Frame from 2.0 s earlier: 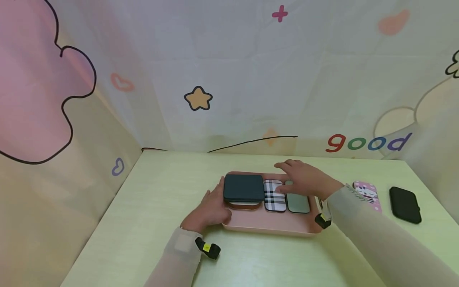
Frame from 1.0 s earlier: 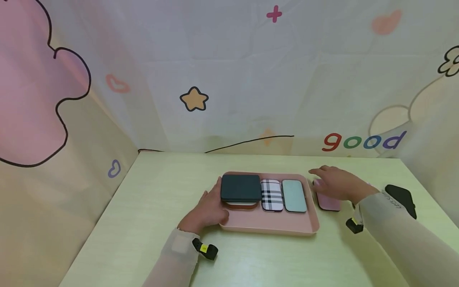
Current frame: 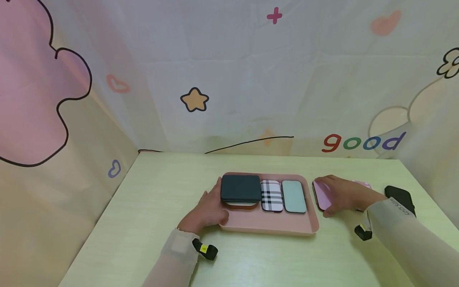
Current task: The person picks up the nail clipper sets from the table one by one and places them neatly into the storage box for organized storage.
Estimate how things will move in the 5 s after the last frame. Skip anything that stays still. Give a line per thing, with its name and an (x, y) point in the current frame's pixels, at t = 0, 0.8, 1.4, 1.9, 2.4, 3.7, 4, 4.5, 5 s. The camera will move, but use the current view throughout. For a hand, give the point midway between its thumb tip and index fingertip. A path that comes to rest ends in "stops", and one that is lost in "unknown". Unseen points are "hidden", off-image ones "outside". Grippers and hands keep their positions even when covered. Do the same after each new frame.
plain pink nail clipper case: (325, 195) (326, 197) (326, 192) (323, 189) (312, 188) (294, 190) (293, 192) stops
right hand: (312, 194) (313, 196) (313, 192) (310, 189) (301, 187) (284, 190) (283, 193) stops

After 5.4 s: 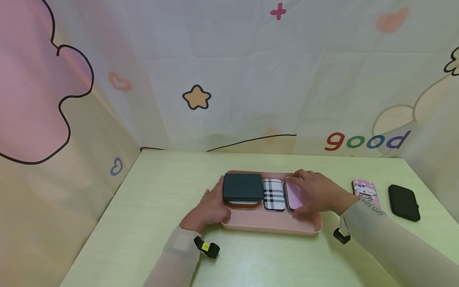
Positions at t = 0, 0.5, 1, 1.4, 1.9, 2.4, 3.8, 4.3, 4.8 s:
right hand: (285, 194) (285, 194) (285, 193) (286, 193) (286, 194) (287, 195) (330, 188) (340, 192) (345, 193)

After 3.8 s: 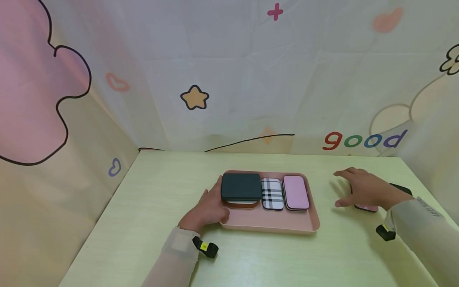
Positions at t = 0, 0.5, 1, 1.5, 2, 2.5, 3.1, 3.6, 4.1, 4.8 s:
pink cartoon nail clipper case: (366, 206) (366, 206) (361, 194) (361, 195) (359, 196) (359, 196) (349, 189) (331, 184) (312, 181) (289, 181)
right hand: (327, 187) (338, 191) (343, 192) (343, 193) (345, 194) (345, 194) (334, 190) (319, 184) (302, 183) (283, 183)

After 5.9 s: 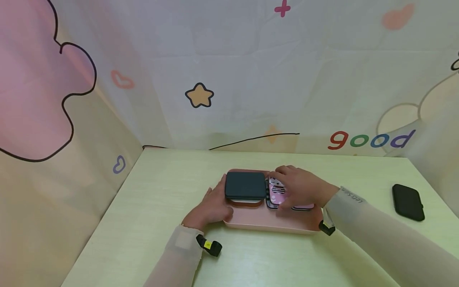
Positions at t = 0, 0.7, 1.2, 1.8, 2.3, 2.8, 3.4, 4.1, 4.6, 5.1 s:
right hand: (268, 190) (267, 191) (268, 192) (269, 192) (268, 192) (269, 192) (277, 188) (304, 179) (328, 177) (350, 181)

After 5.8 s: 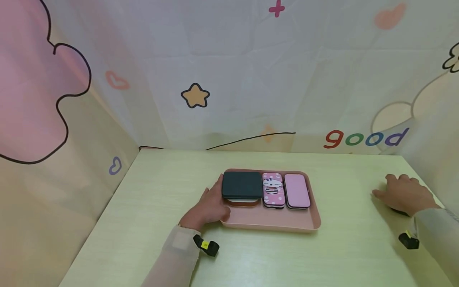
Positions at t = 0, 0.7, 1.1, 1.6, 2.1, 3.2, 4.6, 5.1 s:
black nail clipper case: (400, 210) (399, 196) (397, 195) (390, 196) (387, 196) (338, 187) (287, 184) (281, 187)
right hand: (374, 184) (388, 190) (385, 190) (376, 189) (371, 191) (325, 184) (280, 182) (273, 185)

